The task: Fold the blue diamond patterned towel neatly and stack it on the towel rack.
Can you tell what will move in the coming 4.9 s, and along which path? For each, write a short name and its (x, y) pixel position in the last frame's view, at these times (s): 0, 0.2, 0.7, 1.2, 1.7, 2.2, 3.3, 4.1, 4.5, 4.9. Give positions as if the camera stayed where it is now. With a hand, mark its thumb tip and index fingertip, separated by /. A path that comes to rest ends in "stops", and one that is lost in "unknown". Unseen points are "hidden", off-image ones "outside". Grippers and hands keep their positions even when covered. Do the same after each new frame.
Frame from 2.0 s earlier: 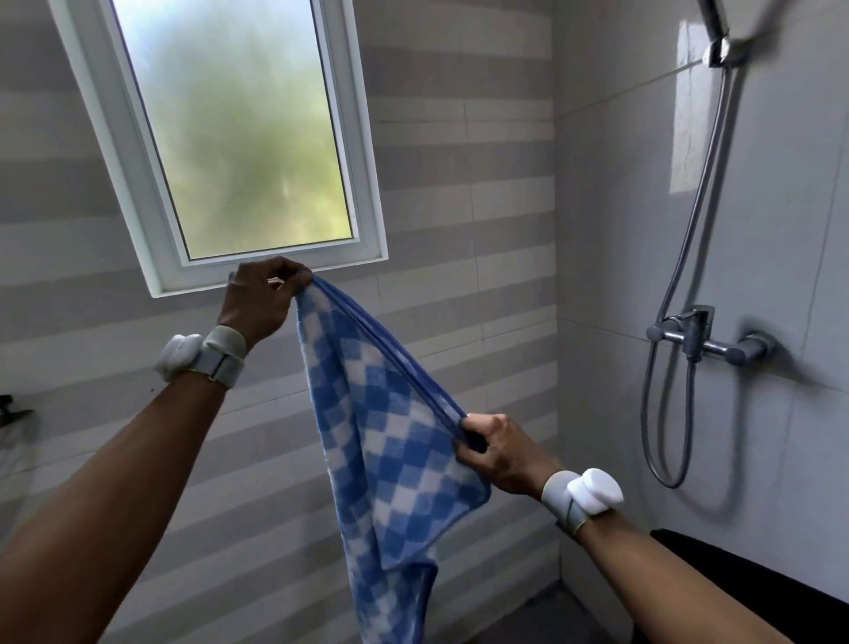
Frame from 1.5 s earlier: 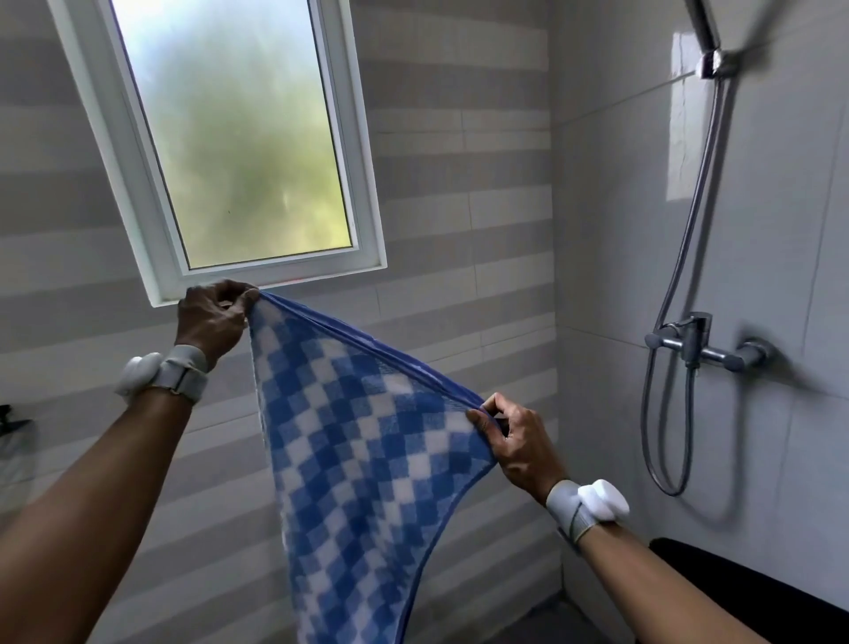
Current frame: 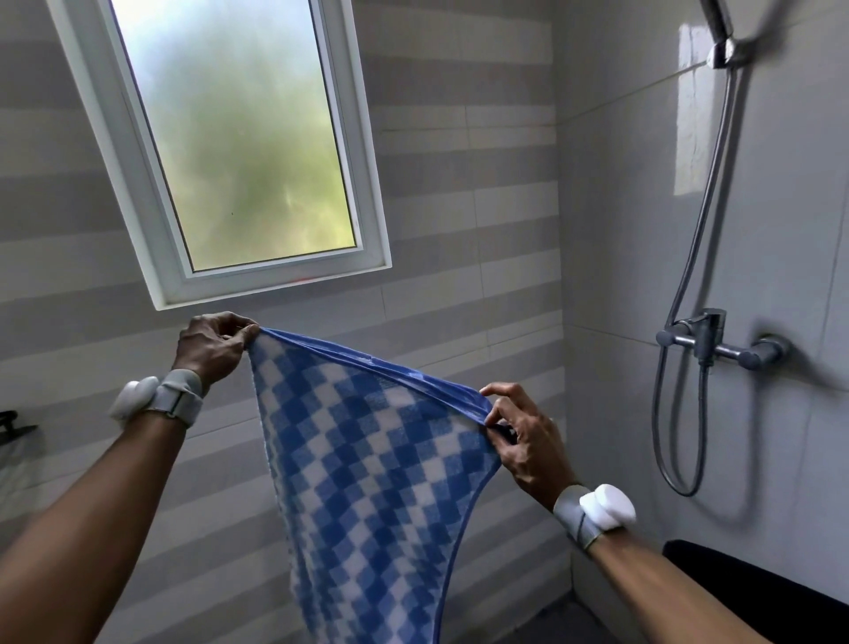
blue diamond patterned towel: (363, 494) (362, 497) (356, 505) (357, 507) (360, 512) (381, 516) (427, 526) (432, 511) (442, 496) (456, 456)
left hand: (257, 328)/(260, 330) (261, 332)/(264, 333) (256, 336)/(260, 336) (252, 335)/(256, 336) (255, 343)/(257, 346) (263, 356)/(264, 358) (287, 382)/(293, 383) (319, 357)/(312, 365) (323, 358)/(324, 358) (326, 310)/(327, 313)
right hand: (486, 424)/(489, 424) (483, 434)/(479, 425) (479, 444)/(473, 422) (466, 437)/(464, 432) (475, 440)/(475, 441) (489, 420)/(500, 415) (482, 355)/(486, 354) (518, 347)/(519, 347) (519, 341)/(521, 337) (520, 295)/(523, 290)

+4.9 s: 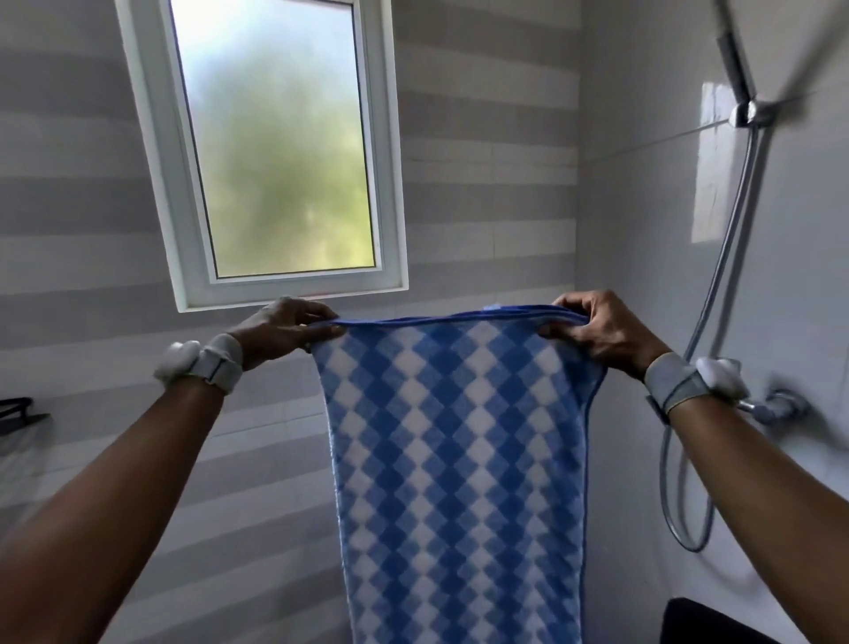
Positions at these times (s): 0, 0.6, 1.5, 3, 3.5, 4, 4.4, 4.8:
blue diamond patterned towel: (462, 485) (462, 514) (450, 504) (445, 447) (440, 453) (453, 483) (444, 446) (450, 456)
left hand: (347, 327)/(347, 330) (360, 377)/(362, 380) (355, 362)/(349, 364) (344, 362)/(350, 349) (326, 360)/(339, 351) (328, 368)/(339, 364) (335, 370)/(346, 355) (339, 358)/(336, 350)
right hand: (537, 329)/(540, 324) (534, 369)/(527, 369) (516, 377)/(527, 372) (555, 360)/(548, 340) (538, 367)/(535, 361) (549, 372)/(547, 379) (541, 367)/(525, 372) (522, 347)/(518, 325)

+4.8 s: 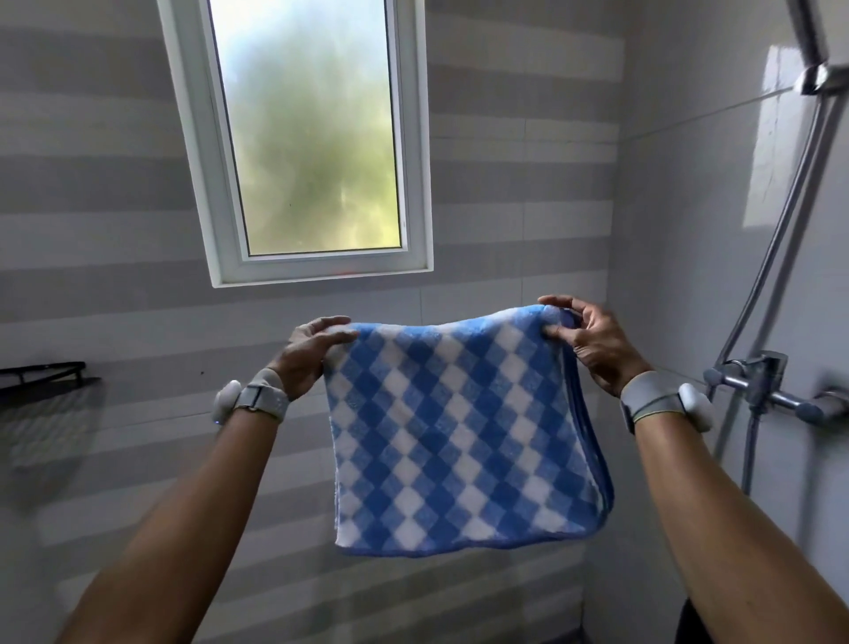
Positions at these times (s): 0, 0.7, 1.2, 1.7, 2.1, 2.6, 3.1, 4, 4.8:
blue diamond patterned towel: (464, 436) (439, 422) (447, 399) (441, 396) (446, 412) (437, 413) (429, 420) (432, 419) (452, 422)
left hand: (358, 335)/(356, 327) (338, 356)/(333, 352) (329, 293)/(339, 292) (332, 299)/(333, 296) (332, 320)/(328, 314) (331, 327)/(318, 321) (334, 320)/(320, 313) (373, 330)/(375, 284) (370, 333)/(381, 301)
right hand: (543, 330)/(540, 308) (540, 347)/(547, 343) (524, 324)/(542, 290) (521, 334)/(521, 319) (515, 347)/(521, 334) (517, 345)/(529, 341) (523, 356)/(530, 361) (545, 358)/(543, 366) (561, 324)/(552, 327)

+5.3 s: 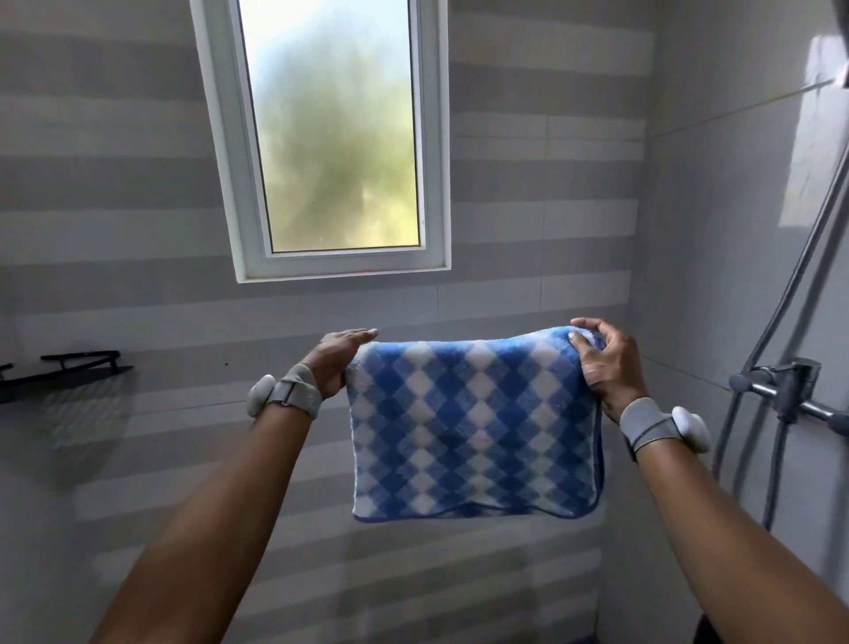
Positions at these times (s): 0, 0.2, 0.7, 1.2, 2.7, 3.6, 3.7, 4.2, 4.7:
blue diamond patterned towel: (475, 425) (473, 440) (463, 414) (450, 426) (469, 388) (443, 401) (437, 403) (375, 402) (312, 298)
left hand: (379, 334)/(382, 336) (372, 329)/(372, 323) (356, 315)/(363, 311) (366, 337)/(352, 319) (348, 352)/(357, 338) (321, 362)/(329, 362) (308, 343)/(317, 361) (269, 397)/(270, 377) (164, 295)/(175, 283)
right hand: (572, 333)/(570, 326) (574, 327)/(572, 331) (573, 325)/(569, 312) (537, 350)/(550, 327) (587, 354)/(582, 352) (545, 356)/(539, 355) (544, 344)/(532, 359) (461, 387)/(458, 369) (410, 301)/(409, 277)

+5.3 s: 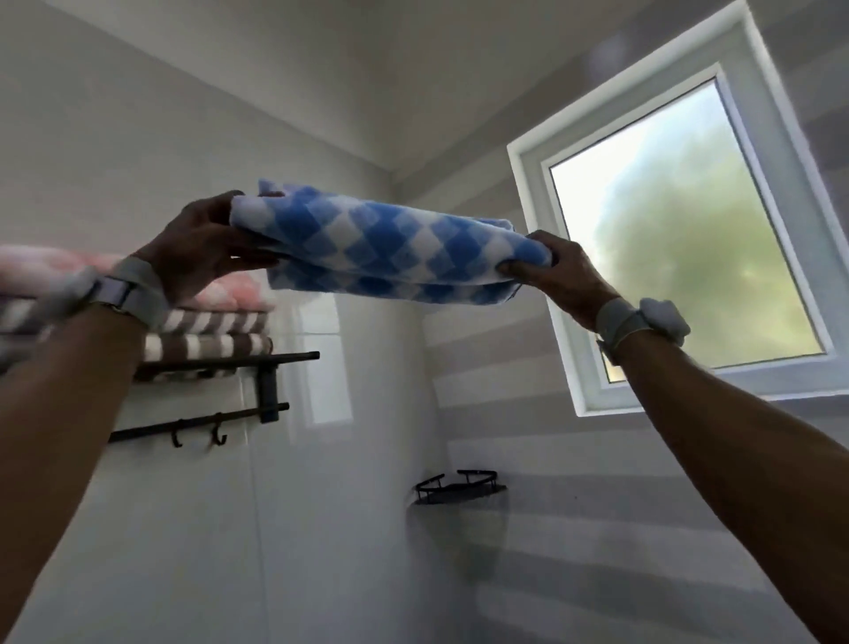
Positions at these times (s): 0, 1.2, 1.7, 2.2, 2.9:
blue diamond patterned towel: (391, 250) (127, 237) (142, 239) (133, 250) (139, 241)
left hand: (268, 247)/(290, 222) outside (17, 258)/(12, 246) outside outside
right hand: (504, 268)/(519, 264) (257, 225)/(251, 249) (253, 227)/(244, 253) (235, 277)/(229, 287) (267, 236)/(266, 251)

